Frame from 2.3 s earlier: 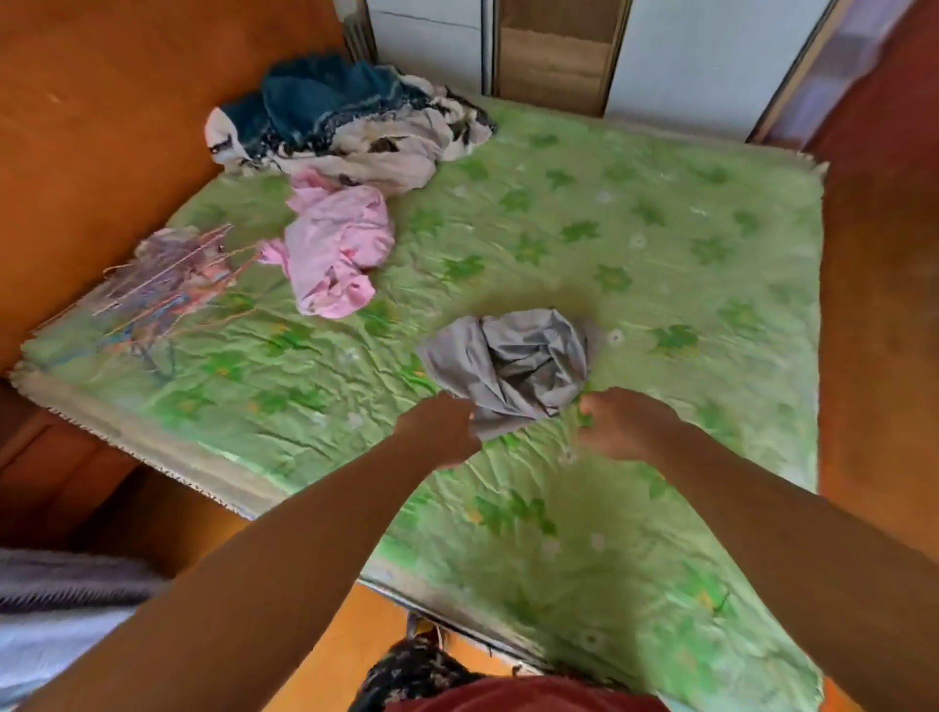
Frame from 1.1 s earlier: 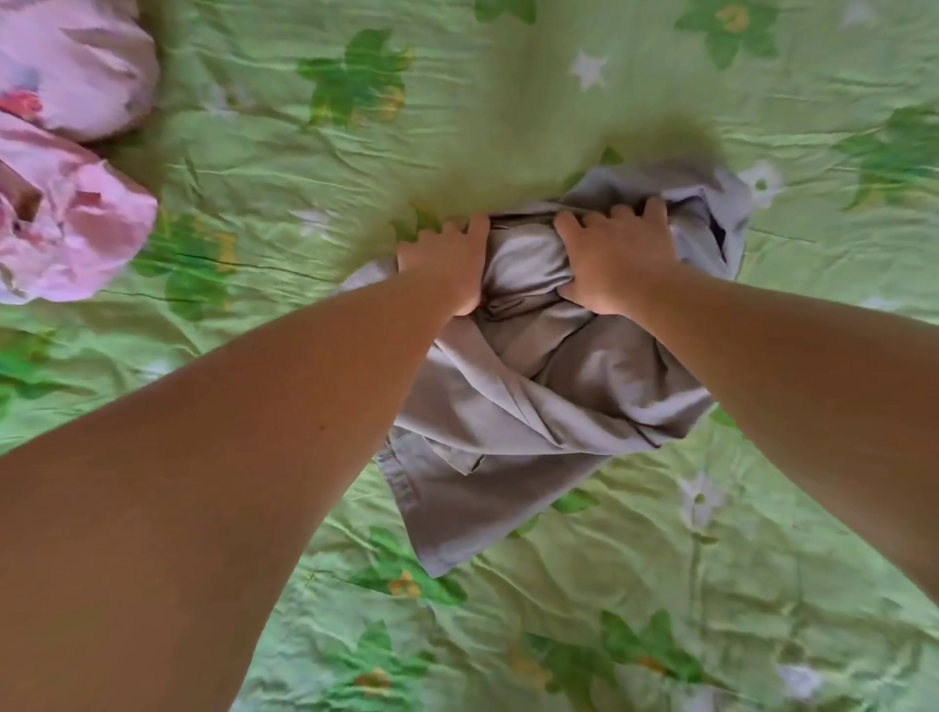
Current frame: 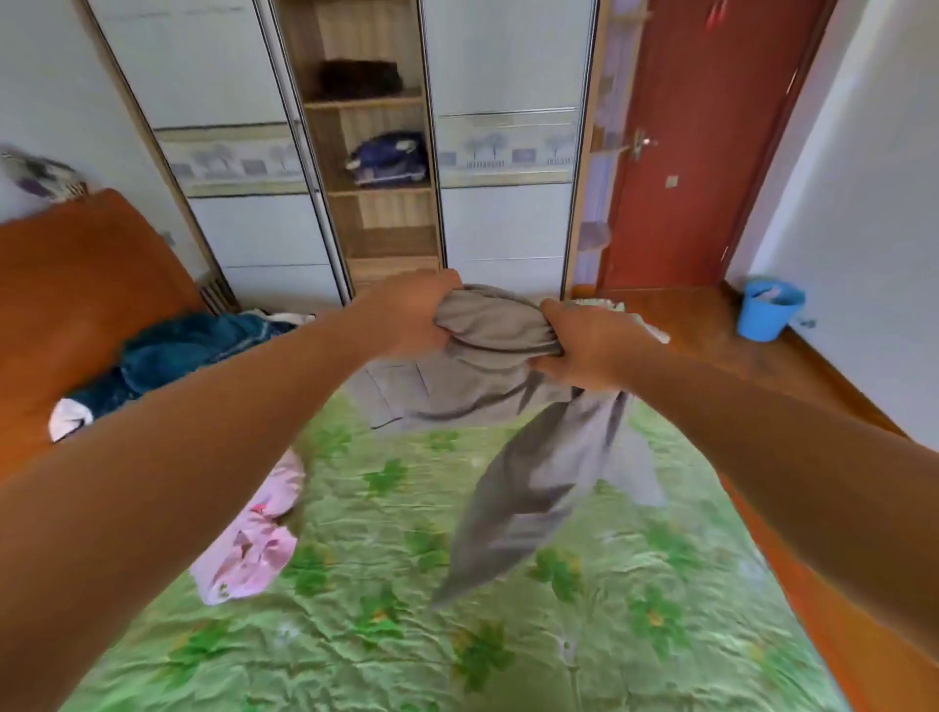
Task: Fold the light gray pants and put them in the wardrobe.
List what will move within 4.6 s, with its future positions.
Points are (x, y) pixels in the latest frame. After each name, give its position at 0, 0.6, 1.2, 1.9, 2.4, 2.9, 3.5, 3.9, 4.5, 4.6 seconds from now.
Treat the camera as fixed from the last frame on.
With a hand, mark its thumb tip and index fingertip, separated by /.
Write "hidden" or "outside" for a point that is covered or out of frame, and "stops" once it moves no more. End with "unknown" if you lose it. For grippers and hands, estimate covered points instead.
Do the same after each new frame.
light gray pants: (521, 404) (566, 425) (534, 461) (533, 466) (521, 504) (523, 499) (514, 518) (519, 457) (526, 458) (529, 462)
left hand: (449, 339)/(457, 307) (490, 281)/(545, 284) (515, 373)/(515, 289) (407, 338)/(429, 341) (403, 375)/(403, 369) (371, 363)/(371, 360) (374, 382)/(373, 385) (309, 298)/(314, 313) (365, 306)/(367, 303) (365, 312)/(364, 313)
right hand: (531, 360)/(546, 329) (600, 275)/(598, 302) (535, 327)/(525, 310) (652, 331)/(594, 305) (622, 409)/(652, 385) (678, 360)/(610, 339) (643, 389)/(638, 384) (701, 273)/(695, 282) (669, 276)/(681, 284) (664, 281)/(672, 283)

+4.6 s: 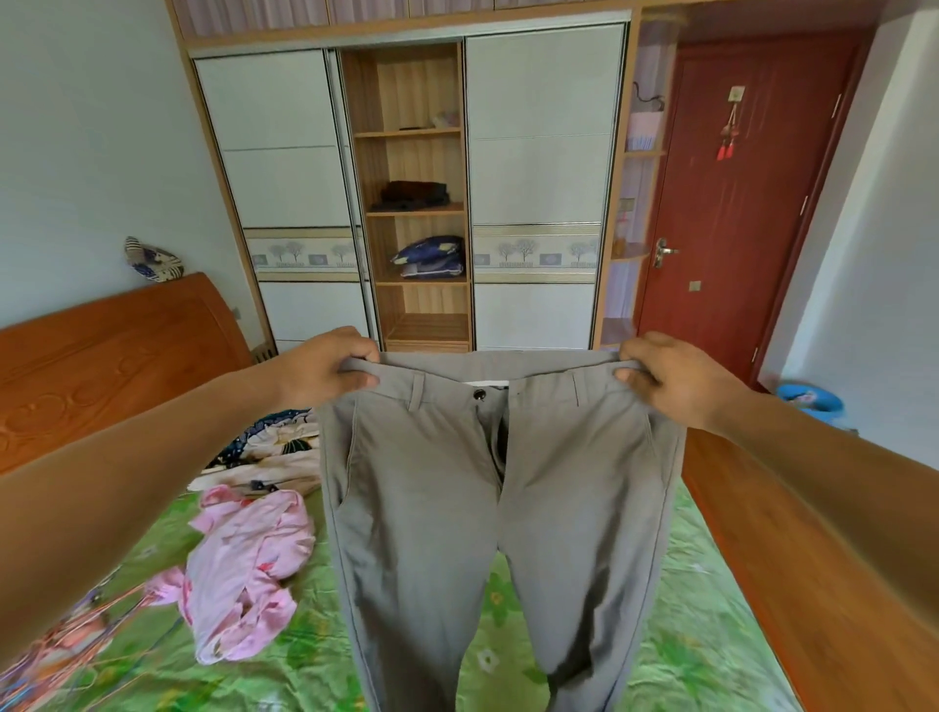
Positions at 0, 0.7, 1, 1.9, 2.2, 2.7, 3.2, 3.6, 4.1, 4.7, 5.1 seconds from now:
light gray pants: (499, 521) (499, 504) (501, 505) (490, 555) (461, 555) (489, 576) (454, 565) (483, 574) (497, 514) (493, 412) (464, 413)
left hand: (375, 381)/(374, 382) (378, 340)/(377, 354) (458, 346)/(462, 359) (436, 412)/(471, 404) (418, 407)/(459, 414) (419, 442)/(447, 445) (424, 410)/(456, 420) (409, 443)/(421, 438) (427, 367)/(416, 370) (411, 210)/(396, 208) (375, 175)/(383, 156)
right hand: (620, 373)/(628, 376) (616, 348)/(633, 354) (538, 369)/(526, 374) (569, 436)/(576, 426) (564, 462)/(574, 457) (564, 434)/(583, 439) (537, 464)/(541, 457) (545, 419)/(550, 439) (554, 351)/(582, 357) (578, 188)/(580, 246) (541, 231)/(566, 147)

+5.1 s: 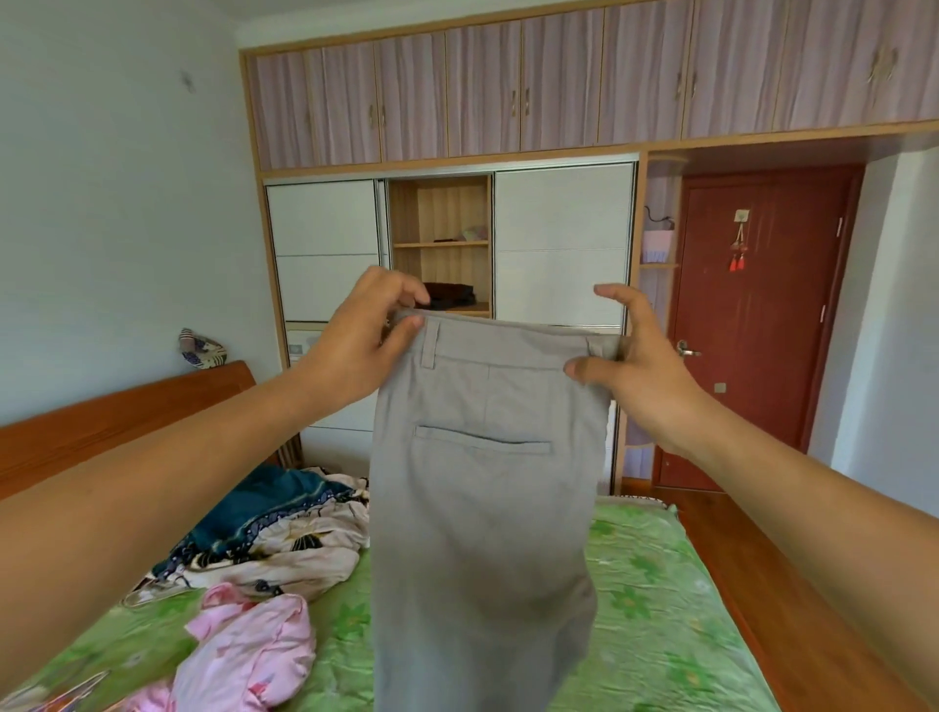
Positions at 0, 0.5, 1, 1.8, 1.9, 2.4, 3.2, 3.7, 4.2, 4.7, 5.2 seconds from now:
light gray pants: (487, 543) (502, 555) (481, 511) (484, 472) (489, 480) (487, 510) (490, 516) (506, 533) (513, 546) (541, 530) (538, 507)
left hand: (417, 316)/(424, 301) (497, 382)/(488, 362) (477, 279)/(462, 264) (426, 254)/(423, 240) (456, 263)/(451, 248) (497, 305)/(500, 286) (502, 267)/(491, 193) (516, 310)/(499, 302) (555, 341)/(514, 330) (424, 332)/(436, 304) (459, 308)/(464, 291)
right hand: (563, 367)/(584, 298) (537, 434)/(538, 368) (601, 500)/(577, 517) (591, 456)/(606, 466) (565, 437)/(566, 414) (529, 317)/(522, 291) (559, 321)/(545, 304) (573, 531)/(568, 511) (550, 362)/(538, 335) (606, 327)/(588, 304) (626, 329)/(608, 296)

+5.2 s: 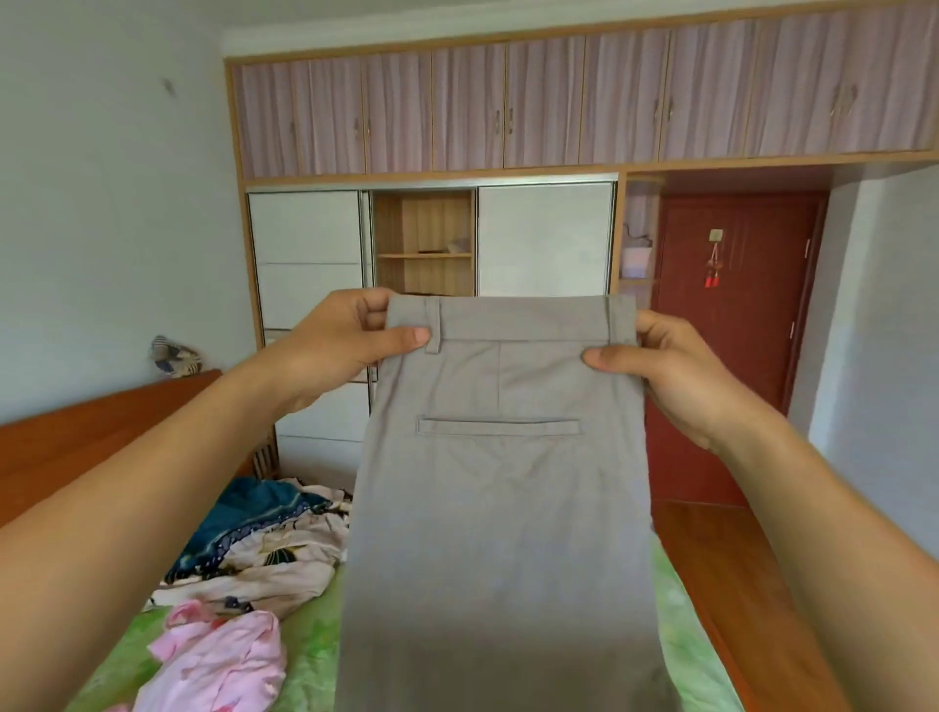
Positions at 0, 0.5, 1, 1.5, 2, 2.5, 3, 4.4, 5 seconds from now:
light gray pants: (502, 536) outside outside outside outside outside outside outside outside
left hand: (427, 337)/(434, 320) (414, 673)/(418, 661) (453, 611)/(450, 571) outside outside outside outside outside outside
right hand: (589, 360)/(573, 327) (541, 689)/(539, 677) (508, 614)/(517, 584) outside outside outside outside outside outside

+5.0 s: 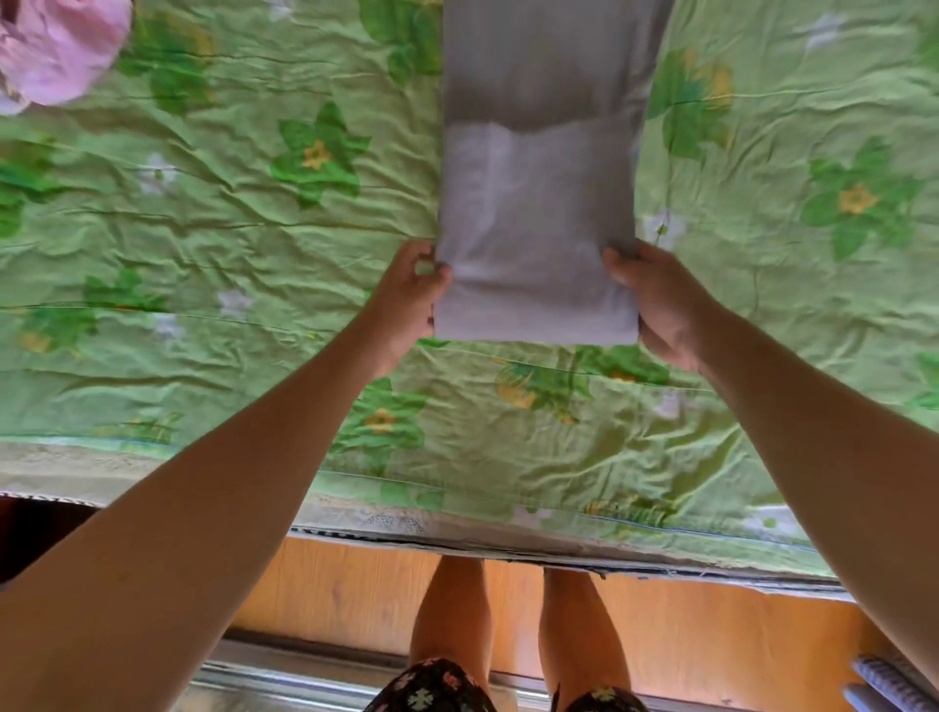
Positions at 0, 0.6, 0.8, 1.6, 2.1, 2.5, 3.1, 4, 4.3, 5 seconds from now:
light gray pants: (540, 147) (558, 256) (560, 262) (563, 204) (560, 268) (563, 276) (567, 199) (563, 264) (563, 268) (565, 230)
left hand: (456, 267)/(451, 265) (484, 455)/(492, 444) (493, 414)/(496, 408) (477, 369)/(475, 370) (469, 436)/(479, 428) (485, 316)/(475, 308) (483, 192)/(473, 187) (470, 476)/(478, 466) (476, 307)/(464, 292) (533, 200)/(534, 137)
right hand: (599, 257)/(579, 249) (603, 472)/(589, 451) (608, 425)/(596, 405) (607, 364)/(599, 344) (608, 459)/(593, 441) (601, 316)/(598, 315) (602, 206)/(605, 230) (603, 489)/(596, 477) (594, 324)/(592, 322) (622, 204)/(634, 148)

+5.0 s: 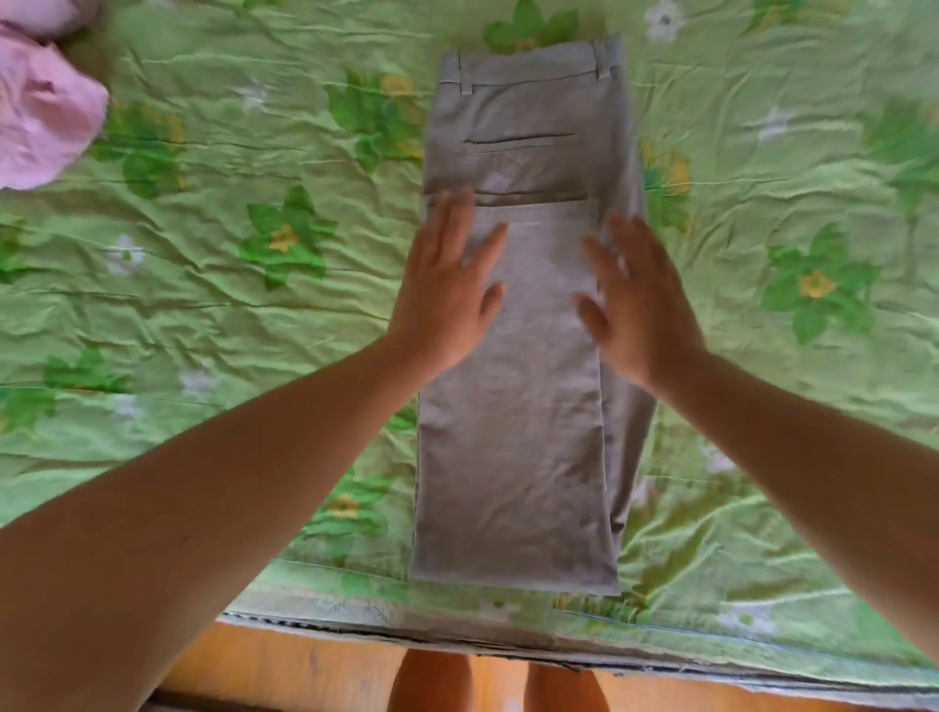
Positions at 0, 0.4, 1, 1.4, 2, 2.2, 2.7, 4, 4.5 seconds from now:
light gray pants: (528, 316) (531, 315) (531, 329) (529, 325) (525, 328) (526, 331) (532, 311) (534, 310) (530, 349)
left hand: (496, 287)/(495, 227) (511, 320)/(506, 262) (520, 355)/(510, 296) (520, 353)/(510, 295) (470, 273)/(452, 210) (452, 241)/(426, 191) (445, 102)/(421, 45) (441, 472)/(440, 455) (431, 351)/(427, 330)
right hand: (582, 293)/(593, 239) (651, 326)/(643, 291) (668, 343)/(669, 317) (669, 338)/(665, 315) (533, 287)/(536, 217) (554, 250)/(564, 194) (563, 84)/(592, 38) (581, 480)/(576, 483) (566, 356)/(566, 348)

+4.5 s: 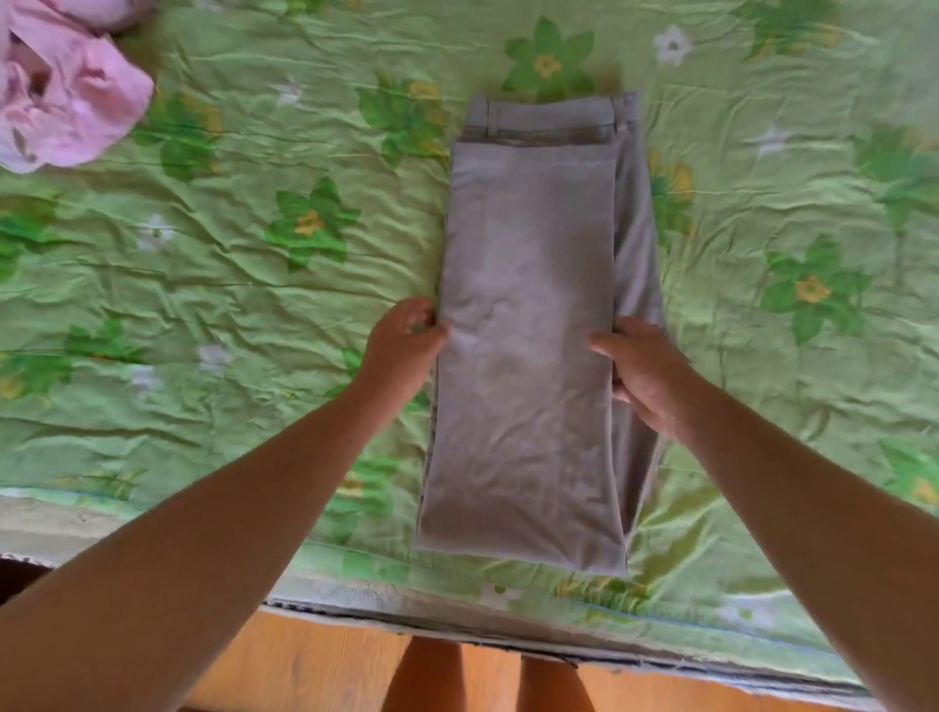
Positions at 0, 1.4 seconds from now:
left hand: (446, 329)/(443, 308) (491, 345)/(479, 286)
right hand: (574, 338)/(573, 332) (559, 347)/(583, 288)

